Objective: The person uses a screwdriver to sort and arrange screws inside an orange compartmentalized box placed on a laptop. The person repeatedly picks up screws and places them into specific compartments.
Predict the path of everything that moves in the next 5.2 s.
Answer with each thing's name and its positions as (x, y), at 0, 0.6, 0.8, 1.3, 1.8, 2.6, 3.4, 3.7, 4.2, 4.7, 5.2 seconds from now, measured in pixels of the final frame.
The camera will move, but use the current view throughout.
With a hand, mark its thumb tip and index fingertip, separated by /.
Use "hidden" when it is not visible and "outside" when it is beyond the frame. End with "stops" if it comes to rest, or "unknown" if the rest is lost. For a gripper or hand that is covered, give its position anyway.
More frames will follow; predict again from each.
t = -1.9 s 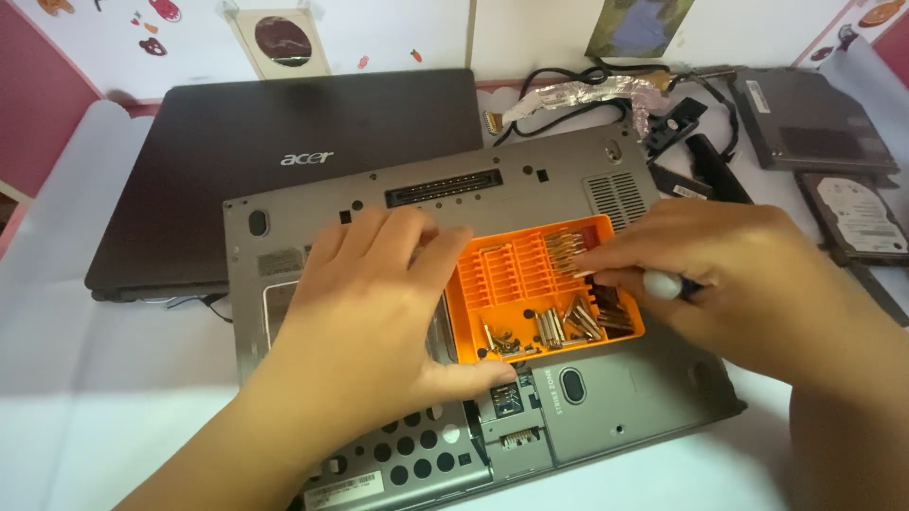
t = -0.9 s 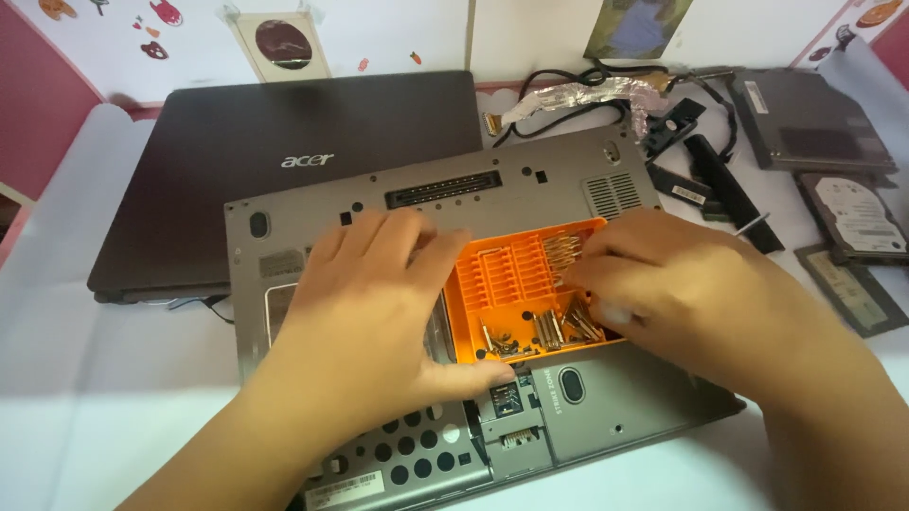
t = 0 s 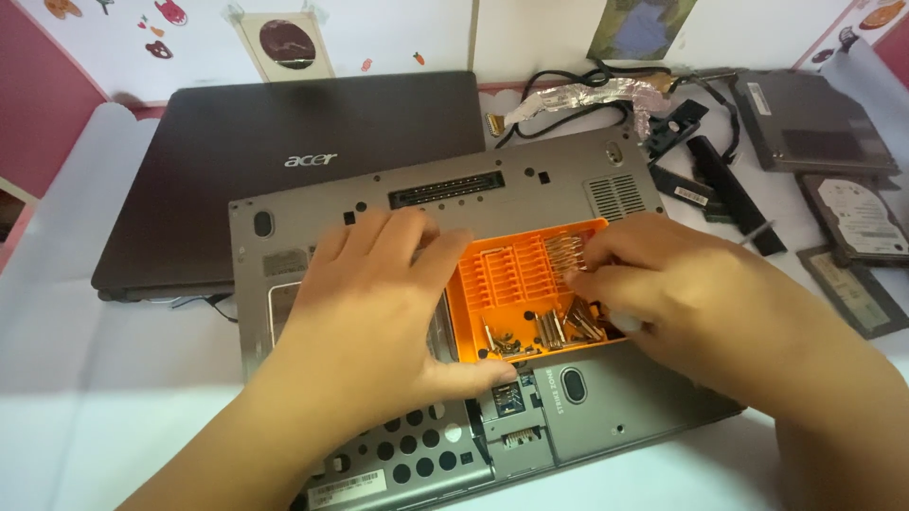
blue screwdriver with gray cap: (632, 321) (632, 325) (639, 330) (672, 283) (653, 297) (640, 319) (676, 276) (650, 275) (635, 290) (646, 301) (649, 306)
left hand: (515, 383)/(459, 246) (511, 382)/(459, 247) (512, 382)/(460, 249) (511, 382)/(457, 246) (511, 382)/(474, 233) (512, 382)/(469, 239) (510, 379)/(476, 225) (509, 375)/(488, 230) (511, 377)/(484, 236) stops
right hand: (642, 305)/(580, 287) (629, 308)/(575, 284) (635, 310)/(576, 293) (617, 275)/(588, 275) (648, 269)/(593, 290) (635, 294)/(592, 301) (612, 279)/(593, 274) (608, 278)/(594, 278) (616, 278)/(580, 281) (642, 272)/(632, 294) (641, 283)/(609, 295)

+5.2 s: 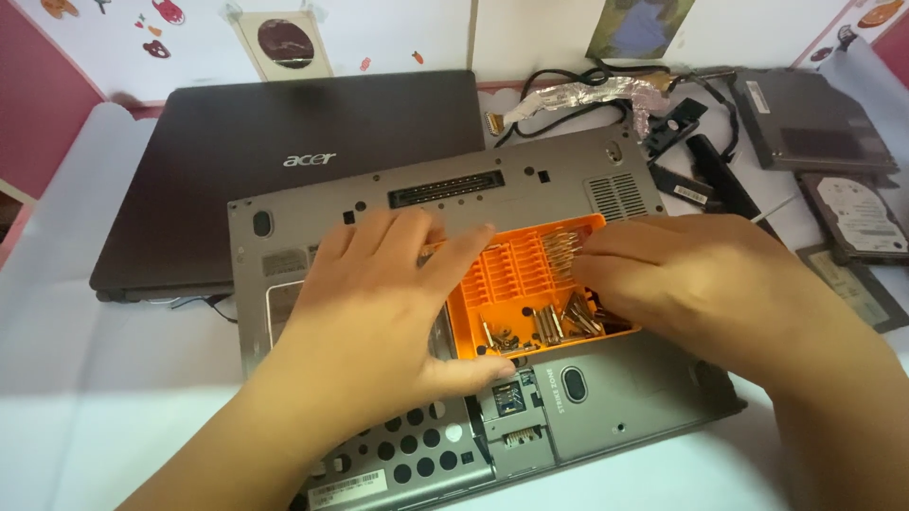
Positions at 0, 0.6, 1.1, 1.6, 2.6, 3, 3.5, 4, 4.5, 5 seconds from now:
blue screwdriver with gray cap: (648, 302) (630, 308) (614, 314) (609, 303) (595, 303) (684, 262) (668, 290) (646, 310) (628, 322) (631, 320)
small metal screwdriver bit: (487, 334) (487, 334) hidden hidden hidden (586, 251) (572, 280) (562, 281) hidden hidden
left hand: (511, 374)/(482, 234) (507, 377)/(478, 233) (504, 370)/(479, 230) (502, 368)/(475, 240) (508, 373)/(470, 238) (501, 381)/(464, 227) (503, 380)/(464, 222) (506, 376)/(462, 226) stops
right hand: (640, 279)/(608, 291) (592, 304)/(547, 291) (534, 338)/(508, 340) (535, 312)/(522, 343) (540, 338)/(504, 338) (613, 259)/(605, 256) (596, 293)/(582, 284) (616, 296)/(574, 281) (604, 300)/(576, 287) (620, 299)/(579, 287)

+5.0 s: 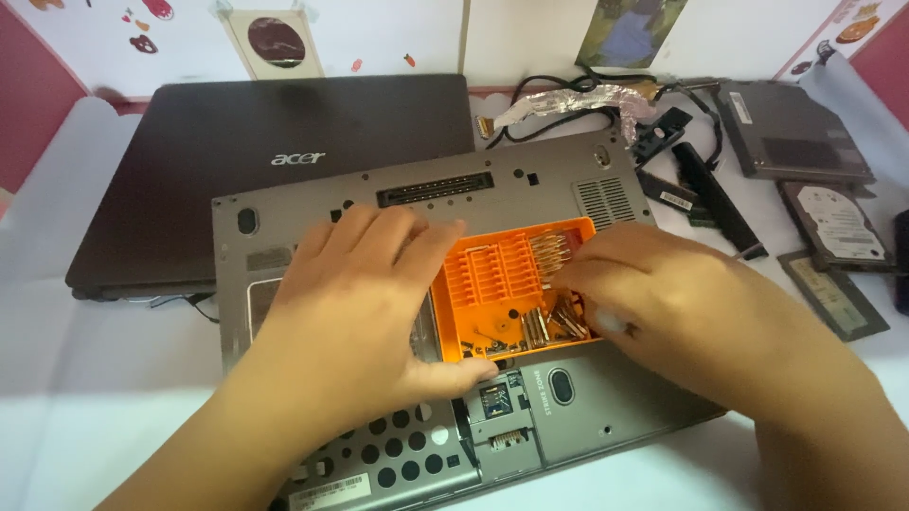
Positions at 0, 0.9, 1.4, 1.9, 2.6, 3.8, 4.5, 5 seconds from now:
blue screwdriver with gray cap: (616, 322) (647, 291) (641, 296) (629, 309) (657, 283) (637, 299) (636, 308) (645, 303)
right hand: (606, 301)/(566, 289) (602, 278)/(586, 280) (599, 284)/(577, 276) (614, 292)/(582, 291) (600, 283)/(592, 283) (592, 290)/(572, 282) (622, 271)/(575, 292) (644, 287)/(572, 288)

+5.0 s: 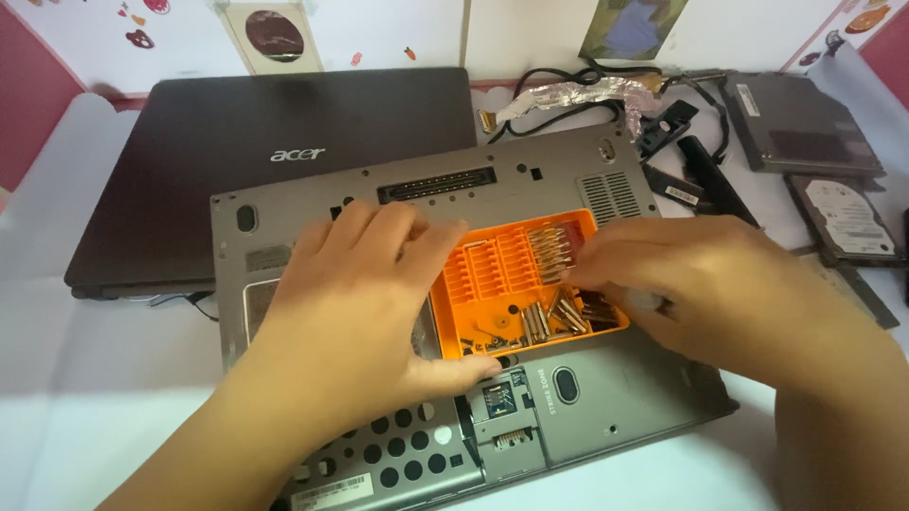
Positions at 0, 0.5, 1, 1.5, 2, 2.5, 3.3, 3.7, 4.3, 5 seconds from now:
blue screwdriver with gray cap: (650, 299) (633, 304) (631, 295) (624, 303) (640, 294) (657, 284) (645, 258) (636, 253) (631, 249) (643, 247)
left hand: (494, 377)/(451, 233) (495, 380)/(455, 233) (494, 377)/(454, 233) (496, 379)/(454, 232) (496, 381)/(456, 234) (497, 382)/(456, 234) (479, 358)/(517, 276) (492, 360)/(536, 286) (491, 361)/(533, 284) (487, 361)/(546, 284)
right hand: (649, 283)/(576, 284) (615, 281)/(562, 294) (596, 289)/(557, 274) (598, 290)/(559, 291) (602, 288)/(558, 268) (603, 274)/(581, 278) (584, 275)/(582, 275) (588, 264)/(588, 281) (583, 265)/(583, 277) (587, 273)/(586, 280)

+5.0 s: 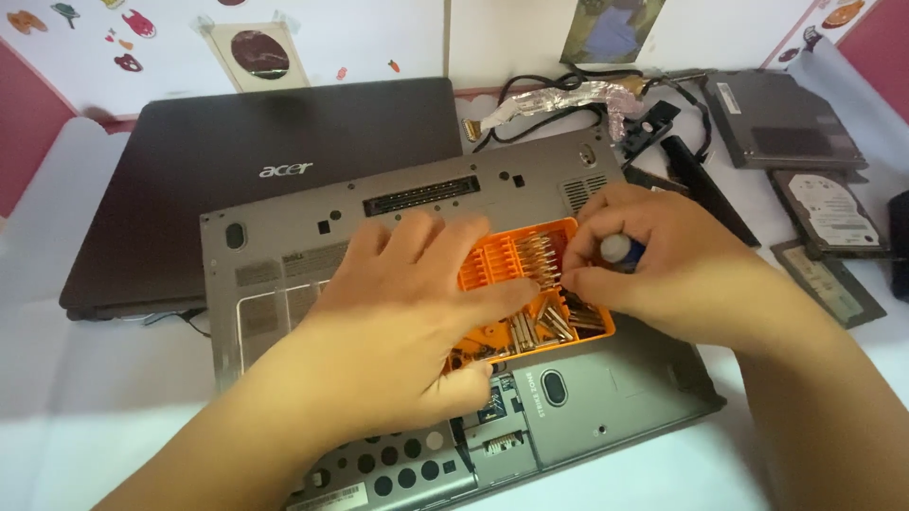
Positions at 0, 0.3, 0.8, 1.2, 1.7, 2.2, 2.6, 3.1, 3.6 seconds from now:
blue screwdriver with gray cap: (622, 251) (617, 254) (618, 248) (612, 249) (624, 249) (614, 255) (613, 257) (645, 245) (600, 336)
left hand: (474, 369)/(529, 291) (473, 369)/(523, 292) (473, 369)/(520, 289) (474, 367)/(516, 289) (474, 364)/(523, 291) (475, 362)/(518, 294) (475, 364)/(518, 296) (483, 371)/(510, 252) (483, 377)/(472, 290)
right hand: (570, 279)/(569, 285) (568, 279)/(568, 287) (566, 267)/(571, 279) (563, 268)/(570, 281) (572, 275)/(572, 285) (568, 276)/(569, 286) (567, 275)/(567, 287) (566, 270)/(568, 247) (549, 342)/(537, 331)

